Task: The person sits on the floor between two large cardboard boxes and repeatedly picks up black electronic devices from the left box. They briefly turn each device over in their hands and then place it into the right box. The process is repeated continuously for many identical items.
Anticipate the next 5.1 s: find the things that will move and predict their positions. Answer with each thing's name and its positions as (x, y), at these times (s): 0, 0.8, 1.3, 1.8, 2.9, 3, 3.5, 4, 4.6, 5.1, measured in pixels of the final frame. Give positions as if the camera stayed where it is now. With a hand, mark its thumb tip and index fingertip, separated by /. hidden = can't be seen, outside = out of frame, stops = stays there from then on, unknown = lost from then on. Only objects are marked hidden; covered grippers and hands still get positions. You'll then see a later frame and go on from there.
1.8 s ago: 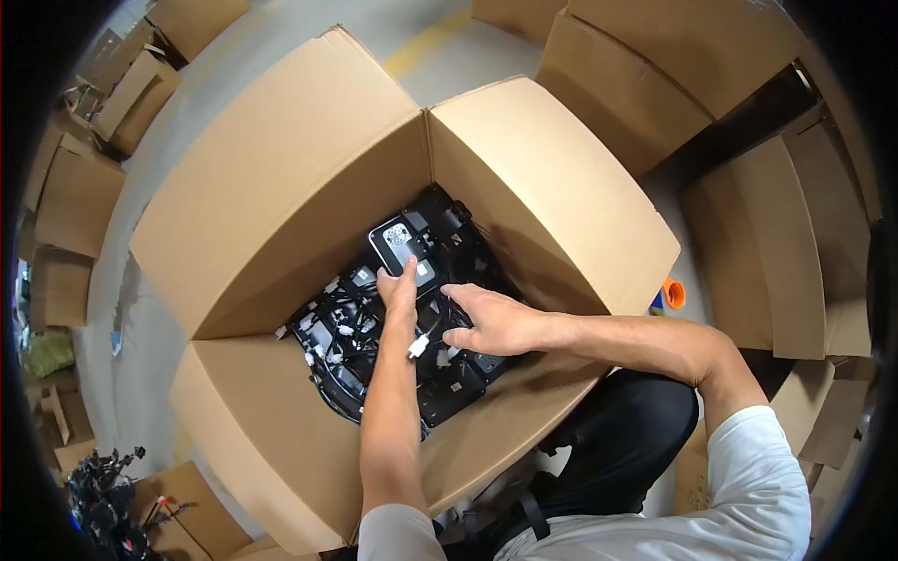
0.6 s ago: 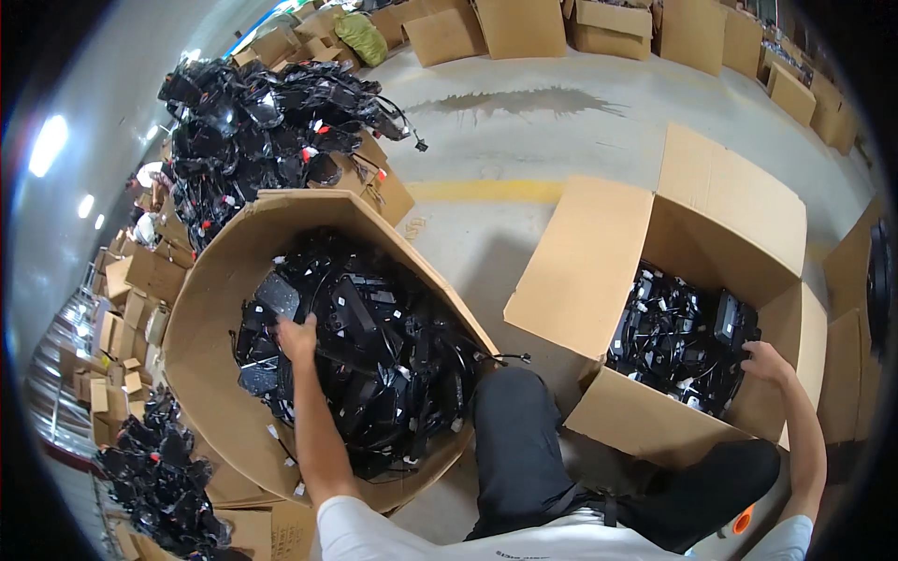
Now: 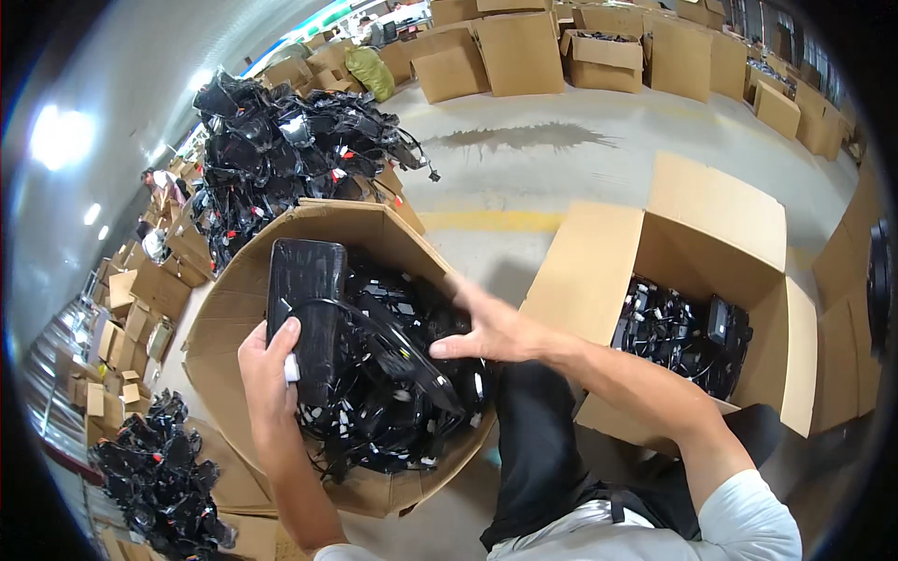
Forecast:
black display unit with cable: (306, 316) (433, 317) (509, 291) (586, 306) (668, 280) (687, 268) hidden hidden hidden hidden
black display unit with cable: (407, 358) (500, 393) (576, 300) (619, 309) (700, 306) (713, 303) (702, 269) (703, 311) (695, 314) (695, 314)
left hand: (295, 321)/(301, 310) (395, 338)/(419, 325) (506, 342)/(513, 318) (624, 351)/(595, 311) (675, 340)/(666, 312) (695, 319)/(676, 298) (693, 273)/(686, 273) (692, 316)/(687, 327) (400, 299)/(373, 294) (387, 335)/(372, 330)
right hand: (436, 345)/(446, 282) (512, 402)/(503, 382) (583, 318)/(574, 309) (644, 319)/(631, 287) (712, 276)/(713, 237) (728, 246)/(722, 235) (741, 307)/(734, 302) (693, 334)/(693, 312) (728, 366)/(728, 349) (587, 351)/(579, 329)

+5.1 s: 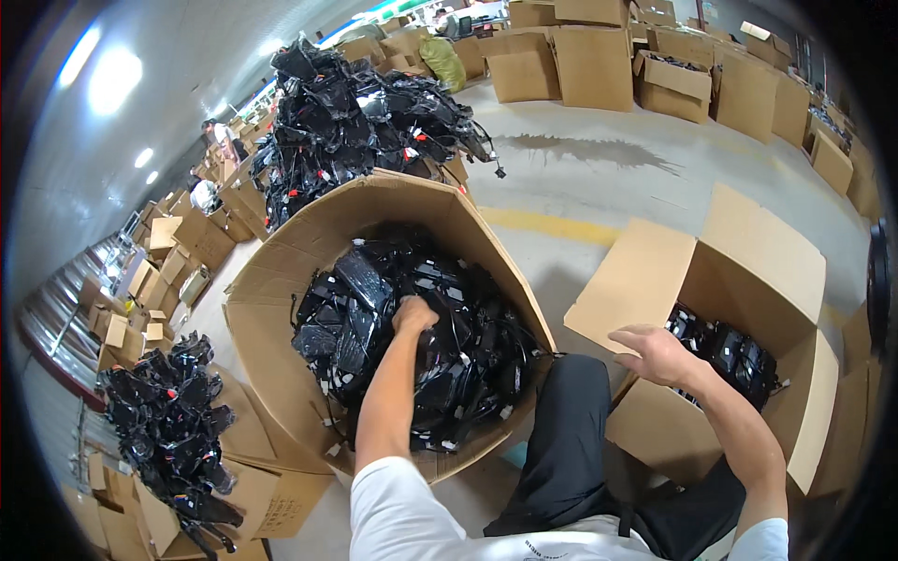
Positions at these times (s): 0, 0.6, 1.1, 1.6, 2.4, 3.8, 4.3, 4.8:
black display unit with cable: (418, 295) (475, 339) (556, 238) (606, 288) (601, 293) hidden hidden hidden
black display unit with cable: hidden hidden (442, 381) (434, 372) (452, 327) (755, 254) (705, 315) (698, 325)
left hand: (426, 318)/(412, 311) (445, 372)/(440, 351) (467, 402)/(449, 387) (444, 387)/(430, 361) (426, 347)/(408, 320) (745, 263)/(738, 259) (702, 315)/(695, 322) (696, 340)/(685, 339)
right hand: (622, 361)/(617, 338) (499, 357)/(492, 292) (572, 248)/(575, 232) (628, 301)/(631, 282) (630, 308)/(629, 276) (807, 207)/(791, 209) (738, 345)/(737, 343) (703, 357)/(704, 338)

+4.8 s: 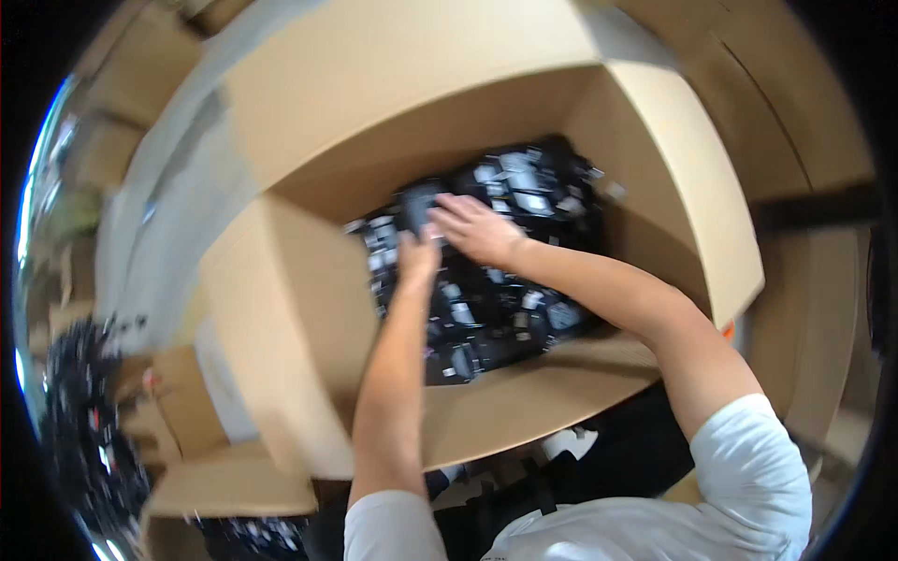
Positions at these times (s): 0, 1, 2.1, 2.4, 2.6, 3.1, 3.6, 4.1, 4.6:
black display unit with cable: (421, 208) (437, 219) (437, 219) (437, 219) (437, 219) (437, 219) hidden hidden hidden
black display unit with cable: hidden hidden (307, 543) outside outside outside outside (377, 234) (385, 232)
left hand: (438, 224)/(426, 226) outside (311, 558)/(308, 556) outside outside outside (162, 526)/(162, 425) (369, 239)/(381, 241) (392, 220)/(408, 243)
right hand: (465, 238)/(442, 217) outside/(288, 547) outside outside outside outside outside/(195, 467) (440, 224)/(433, 210) (453, 247)/(431, 227)

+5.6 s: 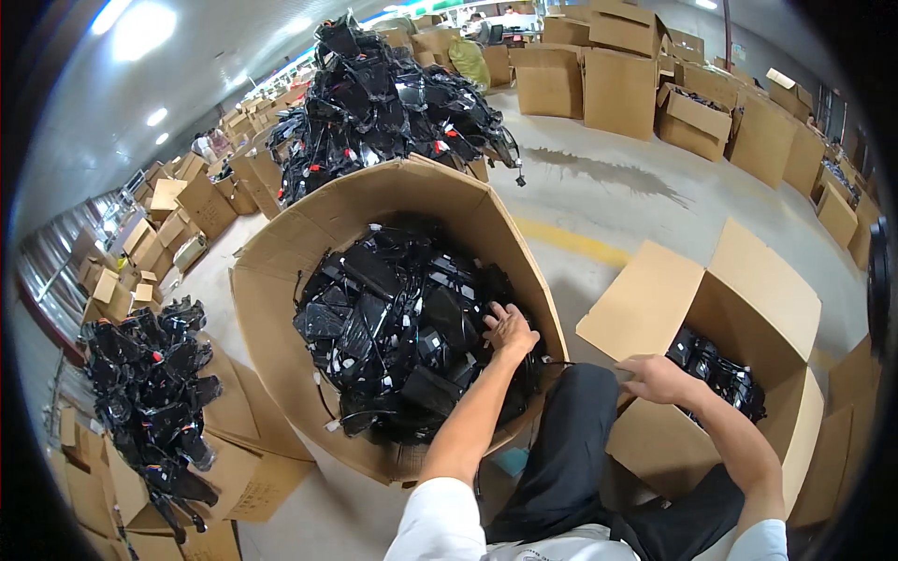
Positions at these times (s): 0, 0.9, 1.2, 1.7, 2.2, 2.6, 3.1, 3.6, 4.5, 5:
black display unit with cable: (502, 306) (559, 341) (707, 318) (705, 358) (662, 350) (560, 338) (606, 357) hidden hidden hidden
black display unit with cable: hidden hidden hidden (500, 346) (424, 335) (559, 385) (604, 393) (709, 277) (755, 332) (668, 391)
left hand: (531, 338)/(505, 311) (504, 327)/(511, 320) (476, 296)/(481, 297) (499, 336)/(494, 328) (392, 337)/(381, 322) (515, 368)/(513, 311) (570, 390)/(547, 346) (670, 257)/(644, 246) (762, 322)/(750, 305) (703, 272)/(696, 300)
right hand: (628, 388)/(620, 369) (567, 351)/(557, 325) (706, 315)/(694, 312) (713, 357)/(703, 348) (664, 357)/(652, 337) (593, 348)/(563, 367) (641, 379)/(647, 350) (750, 253)/(745, 227) (766, 349)/(758, 335) (677, 386)/(668, 398)

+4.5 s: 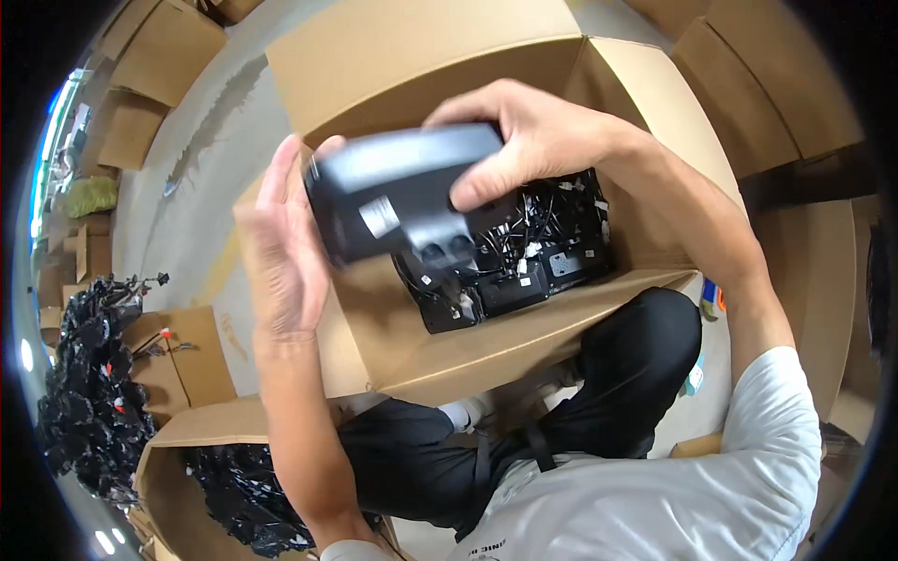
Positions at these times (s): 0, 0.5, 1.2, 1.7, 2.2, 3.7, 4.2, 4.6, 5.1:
black display unit with cable: (407, 189) (435, 268) hidden hidden hidden hidden hidden (417, 273) (417, 273)
black display unit with cable: hidden hidden hidden (265, 523) (270, 492) (383, 554) hidden hidden hidden
black display unit with cable: hidden hidden hidden hidden hidden (369, 525) (393, 524) hidden (473, 243)
left hand: (375, 202)/(357, 148) (241, 253)/(301, 241) (305, 490)/(273, 484) (298, 540)/(272, 540) (329, 498)/(287, 506) outside/(346, 538) (345, 520)/(353, 509) (277, 555)/(253, 432) (390, 245)/(394, 216)
right hand: (456, 201)/(428, 160) (438, 262)/(452, 260) (518, 278)/(517, 260) (275, 520)/(279, 483) (280, 503)/(277, 478) (398, 555)/(361, 516) outside/(347, 551) unknown

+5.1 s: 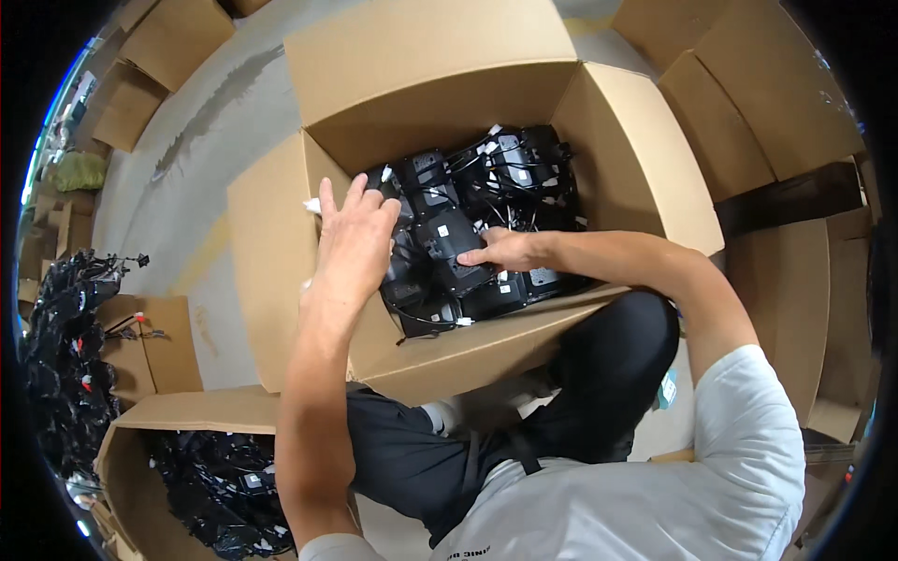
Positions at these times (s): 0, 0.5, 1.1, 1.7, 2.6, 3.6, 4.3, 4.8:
black display unit with cable: (456, 250) (432, 277) (382, 335) hidden hidden hidden hidden hidden
black display unit with cable: hidden hidden (292, 498) (252, 509) outside hidden hidden hidden
black display unit with cable: hidden hidden hidden (215, 468) outside (377, 265) (494, 218) (487, 224)
left hand: (381, 236)/(388, 209) (353, 292)/(335, 268) (314, 518)/(301, 511) (229, 464)/(203, 460) outside (201, 239)/(249, 211) (377, 220)/(350, 193) (327, 490)/(300, 484)
right hand: (460, 259)/(462, 255) (441, 248)/(461, 252) (321, 289)/(324, 276) (264, 521)/(254, 489) outside (415, 230)/(387, 189) (481, 230)/(483, 225) (539, 198)/(549, 207)

